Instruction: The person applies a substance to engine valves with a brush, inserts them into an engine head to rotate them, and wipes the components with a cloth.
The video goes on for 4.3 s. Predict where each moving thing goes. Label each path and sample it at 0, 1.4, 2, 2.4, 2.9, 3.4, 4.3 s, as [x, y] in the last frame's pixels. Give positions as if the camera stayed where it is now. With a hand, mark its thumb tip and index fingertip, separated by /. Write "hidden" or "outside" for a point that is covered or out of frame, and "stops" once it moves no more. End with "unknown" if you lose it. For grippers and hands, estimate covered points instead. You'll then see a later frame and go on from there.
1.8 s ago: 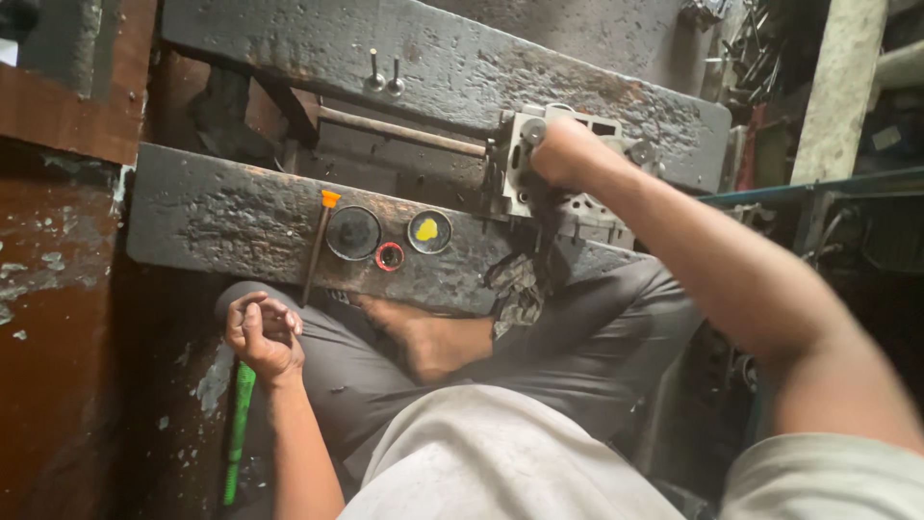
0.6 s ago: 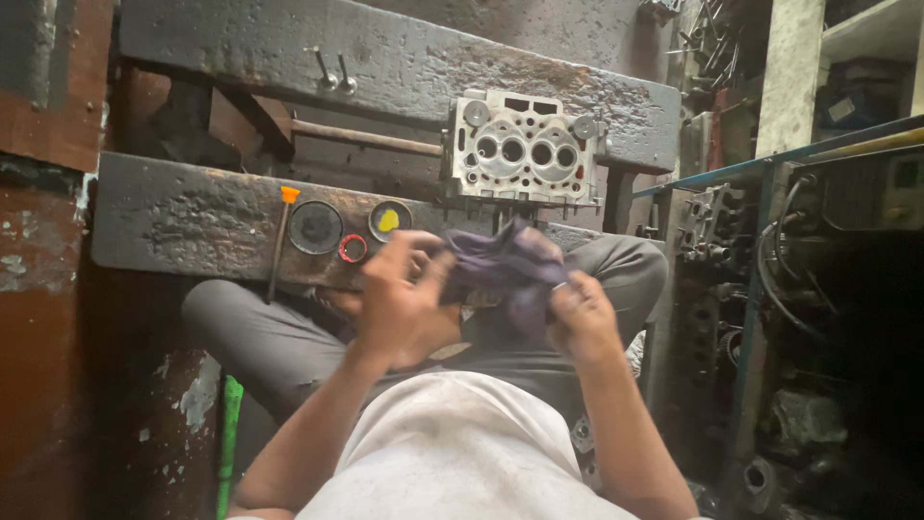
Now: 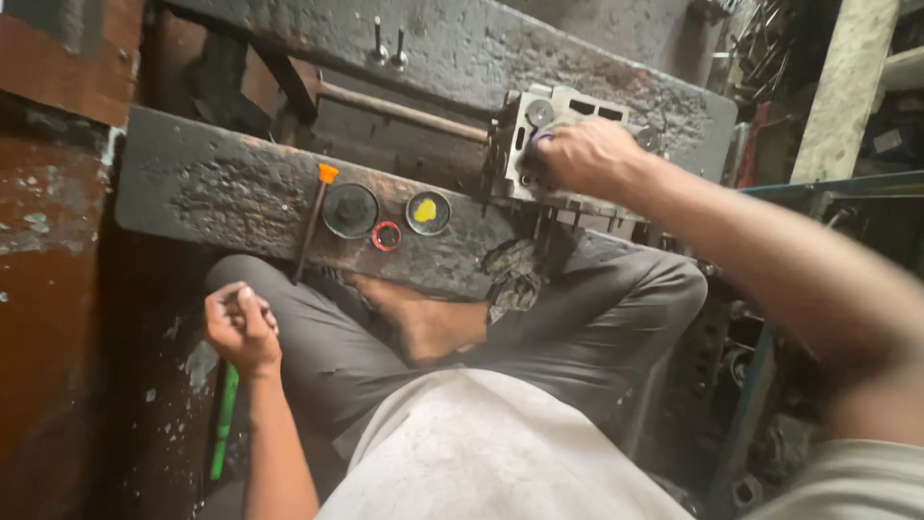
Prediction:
purple cloth: [537, 159] [655, 180] [600, 177] [669, 186] [612, 187] [764, 141] [666, 109]
dirty grey rag: [513, 277] [513, 277] [513, 277] [513, 277] [513, 277] [513, 277] [487, 319]
left hand: [246, 294]/[244, 291] [248, 277]/[246, 277] [244, 282]/[244, 280] [243, 278]/[242, 277] [250, 282]/[246, 276] [384, 261]/[368, 243] [446, 212]/[440, 237]
right hand: [541, 161]/[552, 156] [657, 151]/[641, 165] [616, 173]/[628, 176] [674, 153]/[653, 169] [628, 166]/[626, 174] [772, 141]/[788, 129] [511, 349]/[500, 333]

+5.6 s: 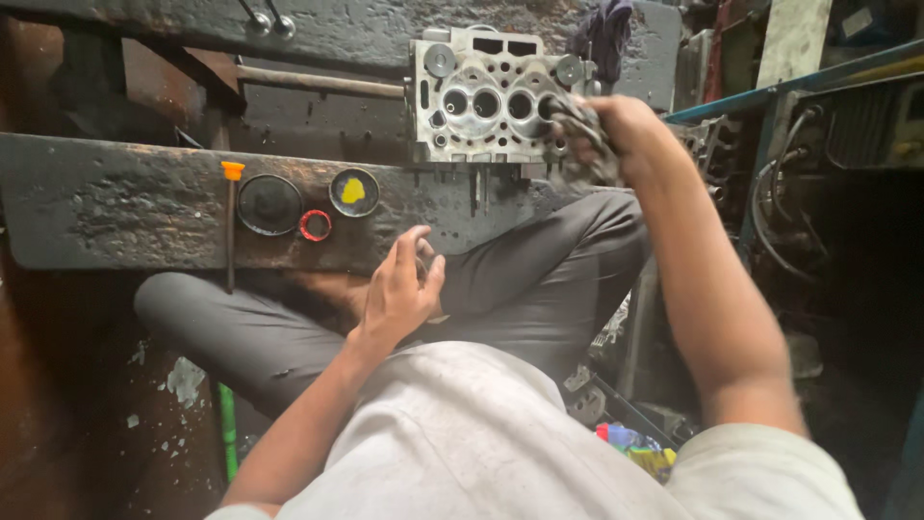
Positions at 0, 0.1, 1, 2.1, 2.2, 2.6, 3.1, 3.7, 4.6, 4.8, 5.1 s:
dirty grey rag: [580, 140] [606, 137] [505, 245] [476, 112] [469, 113] [475, 127] [471, 276] [458, 296] [468, 267] [481, 265] [449, 299]
left hand: [439, 261]/[423, 229] [438, 270]/[424, 235] [480, 261]/[464, 217] [411, 267]/[400, 246] [401, 269]/[386, 247] [423, 269]/[410, 240] [446, 294]/[454, 275] [455, 306]/[468, 265] [454, 294]/[458, 267] [440, 302]/[431, 277] [456, 282]/[458, 261]
right hand: [574, 105]/[560, 112] [607, 100]/[589, 95] [512, 259]/[493, 217] [476, 114]/[483, 112] [481, 120]/[485, 115] [475, 105]/[468, 120] [471, 289]/[480, 291] [484, 268]/[486, 255] [509, 266]/[512, 253] [559, 235]/[544, 230] [496, 336]/[477, 330]

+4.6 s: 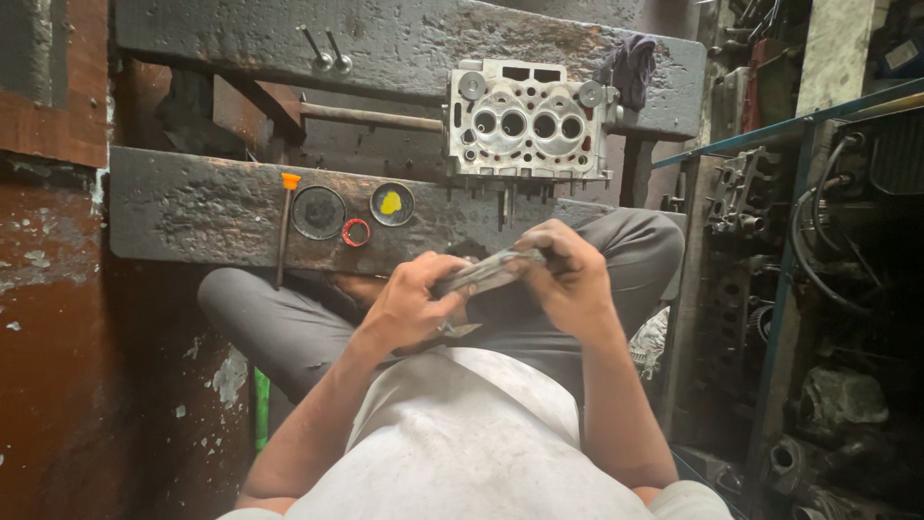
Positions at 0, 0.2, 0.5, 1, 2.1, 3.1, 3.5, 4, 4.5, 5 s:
dirty grey rag: [484, 274] [498, 272] [475, 304] [678, 319] [506, 304] [497, 309] [496, 334] [515, 274] [462, 255] [552, 170]
steel engine valve: [591, 94] [591, 94] [591, 94] hidden [469, 281] [478, 280] [482, 280] [465, 294] hidden hidden
left hand: [466, 293]/[469, 268] [453, 300]/[445, 277] [465, 277]/[466, 257] [599, 120]/[612, 91] [480, 273]/[439, 224] [474, 283]/[487, 260] [484, 261]/[496, 258] [459, 244]/[480, 243] [457, 224]/[453, 238] [485, 270]/[469, 241]
right hand: [515, 263]/[517, 250] [562, 233]/[548, 229] [507, 333]/[490, 328] [680, 340]/[675, 318] [511, 314]/[504, 307] [503, 304]/[491, 305] [509, 302]/[501, 290] [507, 293]/[503, 254] [470, 299]/[471, 261] [558, 167]/[542, 152]

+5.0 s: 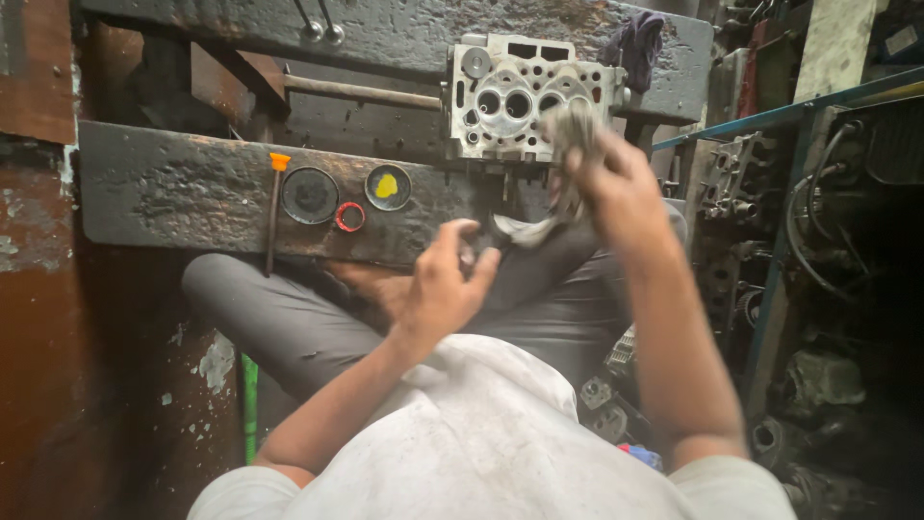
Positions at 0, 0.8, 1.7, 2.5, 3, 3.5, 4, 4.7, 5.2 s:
dirty grey rag: [569, 159] [610, 76] [531, 131] [422, 257] stops
steel engine valve: hidden [414, 284] [384, 254] [252, 299] [231, 318] [236, 310] [266, 284] [400, 292] [403, 291]
left hand: [492, 260]/[475, 230] [415, 258]/[418, 244] [375, 234]/[374, 219] [249, 293]/[243, 293] [231, 309]/[225, 316] [235, 303]/[229, 307] [274, 287]/[265, 262] [395, 298]/[393, 280] [415, 296]/[395, 279]
right hand: [573, 156]/[555, 140] [624, 37]/[608, 46] [556, 143]/[545, 147] [373, 251]/[356, 220] [334, 255]/[331, 211] [330, 262]/[328, 220] [394, 265]/[352, 250] [452, 306]/[447, 279] [452, 315]/[456, 287]

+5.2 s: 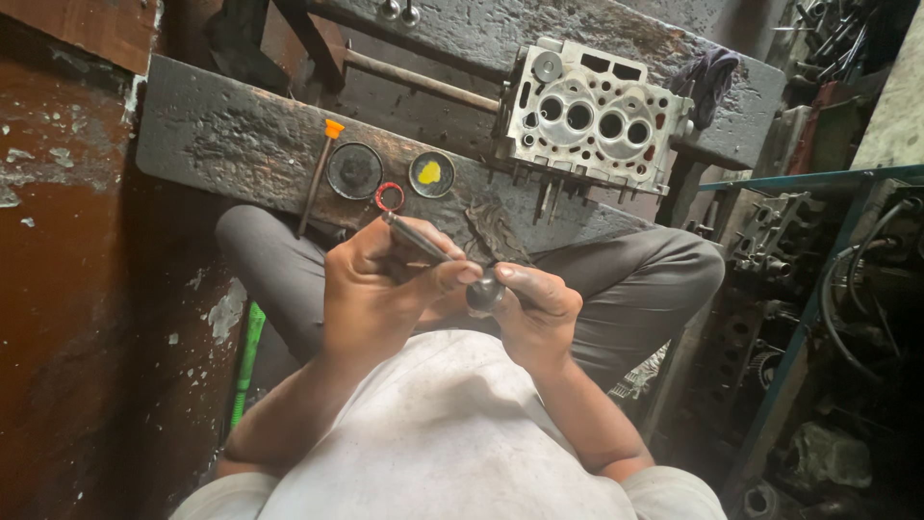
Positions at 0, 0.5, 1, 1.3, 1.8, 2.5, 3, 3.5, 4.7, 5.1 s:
steel engine valve: [448, 263] [455, 266] [455, 261] [440, 249] [380, 228] [466, 264] [696, 148] [664, 122] [642, 122] [618, 125]
lapping stick with orange suction cup: [316, 178] [316, 178] [316, 178] [316, 178] [316, 178] [316, 178] [316, 178] [323, 167] [342, 151] [418, 185]
left hand: [462, 268]/[446, 247] [454, 269]/[461, 250] [469, 270]/[456, 247] [446, 254]/[447, 233] [390, 230]/[384, 211] [470, 281]/[476, 277] [413, 206]/[400, 178] [327, 192]/[312, 172] [360, 185]/[330, 151] [421, 213]/[403, 172]
right hand: [488, 298]/[500, 269] [498, 292]/[493, 263] [503, 297]/[502, 269] [508, 252]/[509, 213] [494, 232]/[494, 216] [506, 269]/[481, 222] [661, 154]/[706, 145] [646, 127]/[668, 118] [627, 133]/[651, 112] [613, 143]/[632, 110]

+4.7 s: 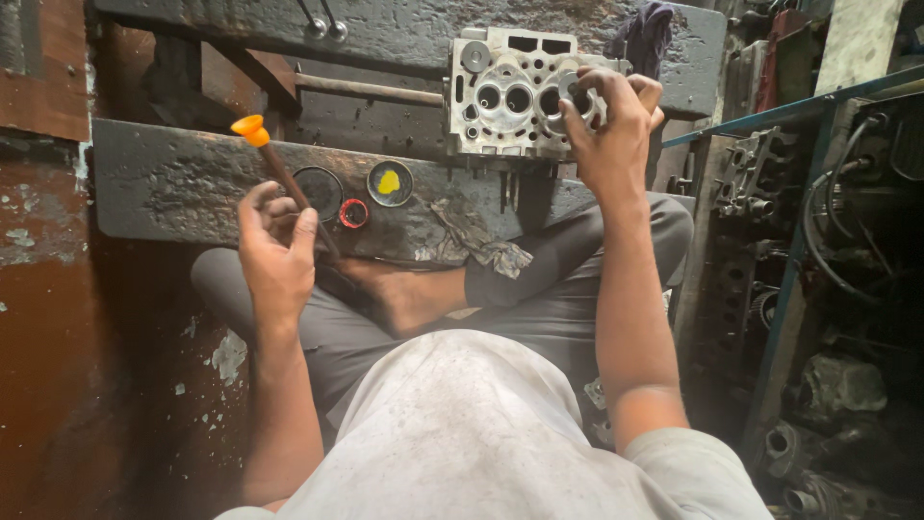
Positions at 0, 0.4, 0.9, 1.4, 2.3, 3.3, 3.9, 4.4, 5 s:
steel engine valve: [576, 95] [556, 102] [554, 104] hidden hidden hidden hidden hidden hidden
lapping stick with orange suction cup: [286, 183] [365, 202] [435, 208] [700, 202] [595, 87] [583, 80] [604, 37] [583, 82] [602, 75]
left hand: [312, 213]/[275, 185] [374, 228]/[350, 192] [430, 225]/[423, 195] [591, 180]/[578, 112] [545, 245]/[530, 209] [539, 46]/[550, 14] outside outside [521, 157]/[512, 105]
right hand: [564, 109]/[582, 85] [557, 120]/[567, 85] [567, 150]/[557, 101] [755, 206]/[712, 189] [644, 41]/[619, 74] [639, 26]/[610, 45] [626, 23]/outside [622, 55]/[579, 37] [666, 21]/outside

